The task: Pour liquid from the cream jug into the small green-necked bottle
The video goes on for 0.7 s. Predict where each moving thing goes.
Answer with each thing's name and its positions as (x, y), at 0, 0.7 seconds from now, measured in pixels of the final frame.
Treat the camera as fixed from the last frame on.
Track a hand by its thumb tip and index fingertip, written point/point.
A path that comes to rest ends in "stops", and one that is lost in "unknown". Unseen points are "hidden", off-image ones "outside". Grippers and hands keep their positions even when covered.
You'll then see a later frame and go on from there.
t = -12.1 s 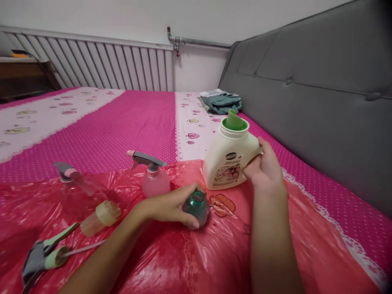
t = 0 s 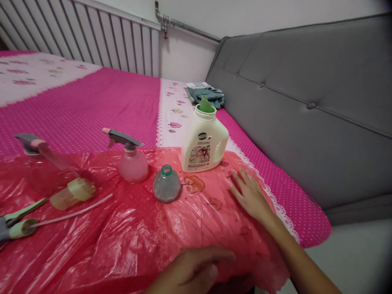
left hand: (219, 266)/(229, 256) (227, 274)/(228, 248)
right hand: (228, 185)/(235, 176) (226, 202)/(225, 189)

